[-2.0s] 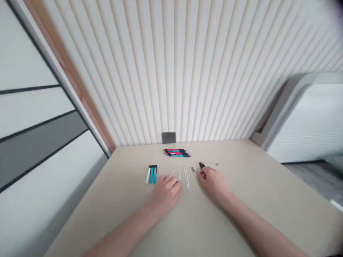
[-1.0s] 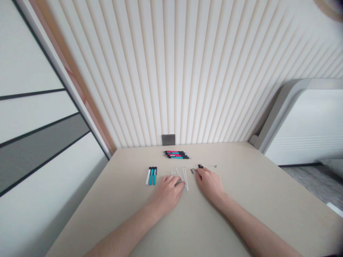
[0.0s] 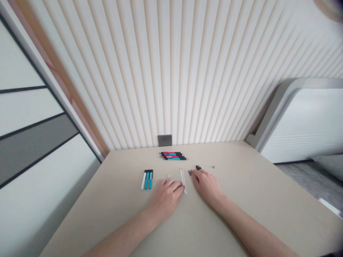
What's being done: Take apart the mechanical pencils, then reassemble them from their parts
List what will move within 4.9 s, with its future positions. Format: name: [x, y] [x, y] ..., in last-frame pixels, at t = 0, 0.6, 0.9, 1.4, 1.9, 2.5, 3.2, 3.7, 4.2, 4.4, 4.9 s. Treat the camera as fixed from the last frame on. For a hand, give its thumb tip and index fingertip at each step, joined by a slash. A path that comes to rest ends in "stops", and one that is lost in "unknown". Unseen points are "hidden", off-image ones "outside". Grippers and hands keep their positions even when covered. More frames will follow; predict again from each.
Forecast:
black pencil grip: hidden [203, 172] [206, 174] [188, 175] [180, 185] [183, 187] [181, 184] [182, 186] [181, 186] [181, 184] [188, 175]
black pencil grip: hidden hidden hidden hidden [195, 190] [199, 187] [204, 182] hidden hidden hidden hidden
metal pencil tip: hidden hidden hidden [186, 169] hidden hidden hidden [216, 167] stops
left hand: [179, 194]/[186, 189] [178, 194]/[186, 190] [178, 194]/[186, 190] [183, 195]/[186, 186] [179, 189]/[179, 187] [179, 189]/[177, 194] [177, 186]/[176, 192] [178, 188]/[180, 188] [178, 188]/[180, 187] [177, 188]/[179, 187] [181, 192]/[183, 188]
right hand: [195, 175]/[193, 176] [207, 169]/[203, 165] [203, 173]/[202, 174] [191, 178]/[188, 177] [185, 187]/[182, 186] [188, 183]/[188, 191] [194, 178]/[190, 178] [220, 167]/[218, 167] [217, 162]/[216, 157] [201, 172]/[195, 167] [191, 173]/[188, 177]

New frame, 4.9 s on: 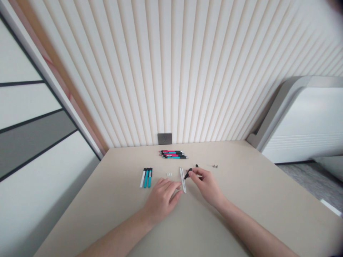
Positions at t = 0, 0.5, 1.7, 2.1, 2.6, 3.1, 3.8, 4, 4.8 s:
black pencil grip: [188, 173] [204, 168] [201, 169] stops
black pencil grip: hidden hidden [180, 183] [178, 186] [178, 192] [181, 186] [180, 185] [181, 186] [180, 188]
left hand: [181, 191]/[182, 187] [179, 190]/[181, 193] [176, 185]/[177, 184] [177, 186]/[179, 184] [180, 188]/[179, 186] [183, 194]/[182, 184] [180, 190]/[181, 189] [180, 189]/[181, 189] [181, 192]/[182, 192]
right hand: [190, 172]/[187, 176] [201, 166]/[201, 172] [184, 185]/[178, 184] [182, 188]/[178, 185] [183, 186]/[177, 184] [186, 178]/[184, 178] [184, 182]/[182, 181] [183, 182]/[182, 184] [182, 186]/[183, 186]

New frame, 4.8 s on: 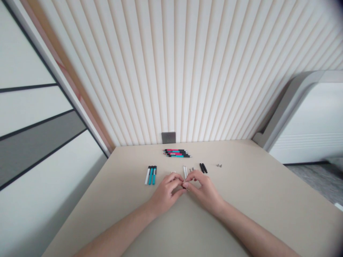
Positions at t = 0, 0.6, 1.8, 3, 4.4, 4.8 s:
black pencil grip: [184, 186] [183, 185] [183, 185] [183, 184] [207, 166] [207, 168]
metal pencil tip: hidden hidden [222, 154] [220, 161] hidden hidden
left hand: [185, 189]/[186, 189] [184, 187]/[186, 188] [183, 188]/[186, 188] [183, 187]/[186, 188] [183, 188]/[183, 197] [184, 189]/[183, 198]
right hand: [185, 183]/[186, 183] [185, 185]/[184, 185] [224, 155]/[219, 154] [222, 166]/[218, 162] [207, 167]/[206, 165] [203, 172]/[203, 163]

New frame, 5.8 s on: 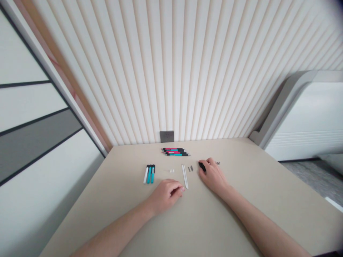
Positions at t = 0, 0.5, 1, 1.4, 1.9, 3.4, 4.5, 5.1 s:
left hand: [183, 188]/[183, 196] [185, 195]/[191, 186] [185, 195]/[191, 189] stops
right hand: [201, 168]/[199, 162] [196, 171]/[192, 168] [193, 171]/[188, 170] [193, 171]/[190, 171] [193, 170]/[188, 169] [191, 171]/[187, 168] [192, 170]/[188, 166] [199, 170]/[195, 169]

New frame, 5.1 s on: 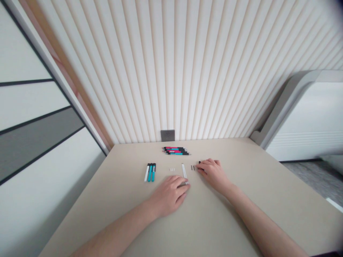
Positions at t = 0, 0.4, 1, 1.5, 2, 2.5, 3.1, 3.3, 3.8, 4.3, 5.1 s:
blue mechanical pencil: [179, 153] [179, 153] [179, 153] [179, 153] [179, 153] [179, 153] [179, 153] [179, 153] [177, 154] [176, 176] [175, 175]
left hand: [186, 194]/[192, 189] [186, 194]/[192, 189] [185, 194]/[192, 188] [185, 194]/[191, 189] [183, 192]/[190, 187] [182, 192]/[190, 186] [182, 193]/[190, 188] [178, 193]/[185, 191] [173, 188]/[180, 187] [168, 179]/[172, 174] [163, 175]/[164, 174]
right hand: [200, 169]/[196, 168] [196, 169]/[193, 168] [206, 161]/[203, 161] [202, 167]/[200, 160] [218, 159]/[212, 155] [218, 161]/[213, 160] [198, 161]/[192, 160] [190, 157]/[186, 154] [189, 154]/[187, 154] [192, 172]/[188, 173] [191, 173]/[187, 176]

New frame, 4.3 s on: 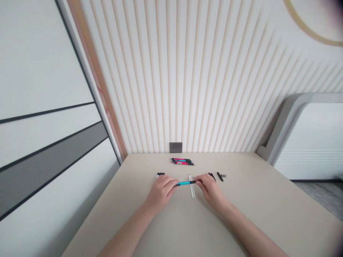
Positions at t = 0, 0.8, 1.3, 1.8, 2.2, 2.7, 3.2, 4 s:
metal pencil tip: hidden hidden hidden hidden hidden hidden [200, 177] [227, 173]
left hand: [177, 187]/[180, 182] [172, 183]/[173, 182] [173, 184]/[175, 181] [173, 184]/[174, 182] [171, 181]/[173, 179] stops
right hand: [199, 182]/[195, 183] [198, 183]/[194, 186] [198, 180]/[202, 191] [200, 179]/[200, 189] [200, 178]/[196, 178] [200, 178]/[196, 176] [201, 176]/[198, 174] [230, 176]/[226, 173]

